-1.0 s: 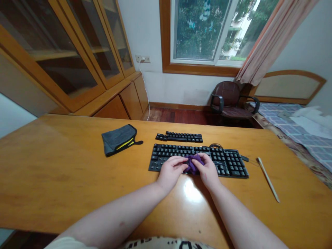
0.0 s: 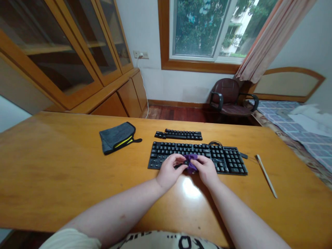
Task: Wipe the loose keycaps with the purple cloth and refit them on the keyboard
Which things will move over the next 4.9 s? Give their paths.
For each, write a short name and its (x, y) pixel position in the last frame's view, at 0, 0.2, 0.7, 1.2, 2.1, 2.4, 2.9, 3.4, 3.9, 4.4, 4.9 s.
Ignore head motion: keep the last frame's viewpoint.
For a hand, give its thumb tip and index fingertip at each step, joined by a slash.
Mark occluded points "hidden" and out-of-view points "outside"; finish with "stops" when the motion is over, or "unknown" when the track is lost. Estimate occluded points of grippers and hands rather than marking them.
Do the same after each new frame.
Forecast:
black keycap: (187, 163) (183, 161) (185, 162) (186, 162) (186, 160) (185, 161) (159, 152) (159, 155) hidden hidden hidden
left hand: (186, 166)/(184, 159) (185, 166)/(184, 159) (187, 167)/(187, 160) (186, 166)/(185, 160) (187, 164)/(186, 157) (185, 165)/(185, 159) (159, 155)/(161, 151) (159, 157)/(161, 153) stops
right hand: (192, 160)/(189, 159) (191, 159)/(186, 159) (196, 154)/(193, 157) (195, 155)/(192, 156) (194, 157)/(192, 155) (197, 154)/(195, 152) stops

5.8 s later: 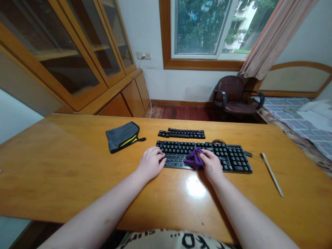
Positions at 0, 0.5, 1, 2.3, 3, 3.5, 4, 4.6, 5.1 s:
purple cloth: (195, 159) (195, 159) (194, 158) (194, 161) (192, 162) (191, 165) (191, 164) (193, 161) (194, 161)
black keycap: (170, 129) (170, 129) (169, 126) (189, 158) stops
left hand: (165, 158)/(166, 157) (166, 128)/(166, 129) (170, 126)/(170, 125) (189, 163)/(189, 157) (188, 161)/(185, 154) (186, 162)/(189, 157) (187, 163)/(188, 159) (188, 160)/(186, 154) (186, 161)/(188, 156)
right hand: (199, 152)/(196, 151) (199, 153)/(197, 151) (199, 153)/(197, 151) (194, 156)/(190, 156) (196, 154)/(190, 154) (192, 158)/(187, 156) (190, 161)/(188, 159) (194, 156)/(192, 155) (193, 158)/(191, 156)

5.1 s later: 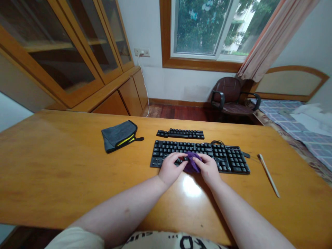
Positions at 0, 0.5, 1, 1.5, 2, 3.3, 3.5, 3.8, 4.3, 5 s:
black keycap: (186, 158) (165, 149) (164, 152) hidden hidden hidden hidden hidden hidden (160, 150)
left hand: (186, 161)/(188, 156) (167, 153)/(167, 148) (165, 157)/(166, 154) (164, 156)/(167, 154) (164, 156)/(167, 153) (164, 156)/(165, 155) (165, 156)/(166, 156) (165, 156)/(167, 158) (166, 156)/(166, 157) (170, 127)/(170, 128)
right hand: (193, 158)/(191, 157) (198, 154)/(196, 154) stops

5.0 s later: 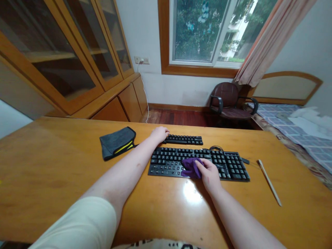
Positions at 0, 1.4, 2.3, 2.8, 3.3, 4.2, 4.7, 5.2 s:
black keycap: (169, 135) (187, 162) (187, 167) (187, 167) (188, 168) (188, 169) (187, 168) (184, 167)
left hand: (169, 133)/(169, 133) (186, 167)/(187, 159) (185, 168)/(187, 165) (186, 169)/(189, 162) (187, 169)/(189, 164) (186, 172)/(189, 165) (186, 171)/(188, 166) (182, 170)/(183, 163)
right hand: (196, 161)/(193, 161) (195, 162)/(194, 157) (190, 167)/(188, 166) (190, 165)/(188, 165) (191, 164)/(188, 163) (192, 164)/(190, 165) (195, 162)/(193, 161) (198, 159)/(196, 159)

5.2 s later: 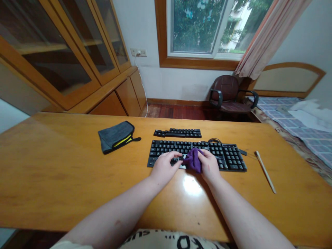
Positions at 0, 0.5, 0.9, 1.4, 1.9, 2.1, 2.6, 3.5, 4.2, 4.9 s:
black keycap: (182, 158) (167, 154) hidden hidden hidden hidden hidden hidden hidden hidden
left hand: (180, 161)/(181, 155) (167, 156)/(169, 153) (166, 156)/(168, 153) (166, 154)/(168, 153) (165, 154)/(167, 152) (165, 154)/(168, 153) (167, 155)/(169, 153) (166, 155)/(169, 151) (169, 159)/(171, 156) (169, 127)/(169, 128)

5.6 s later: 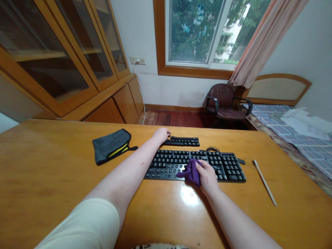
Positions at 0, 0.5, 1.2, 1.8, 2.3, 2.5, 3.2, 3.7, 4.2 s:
purple cloth: (191, 172) (191, 172) (194, 169) (190, 173) (188, 173) (191, 175) (187, 176) (190, 179) (192, 172)
black keycap: (169, 136) (173, 142) (184, 156) (185, 168) (186, 169) (186, 169) (185, 171) (185, 171) (183, 166)
left hand: (169, 135)/(170, 134) (172, 135)/(170, 133) (182, 161)/(186, 152) (184, 172)/(185, 159) (182, 174)/(187, 161) (185, 174)/(188, 163) (185, 174)/(186, 171) (188, 174)/(186, 171) (180, 168)/(181, 156)
right hand: (195, 162)/(193, 162) (194, 162)/(193, 162) (198, 160)/(196, 156) (188, 170)/(188, 168) (185, 171)/(186, 169) (188, 167)/(188, 170) (185, 172)/(183, 168) (188, 168)/(187, 170) (194, 162)/(192, 162)

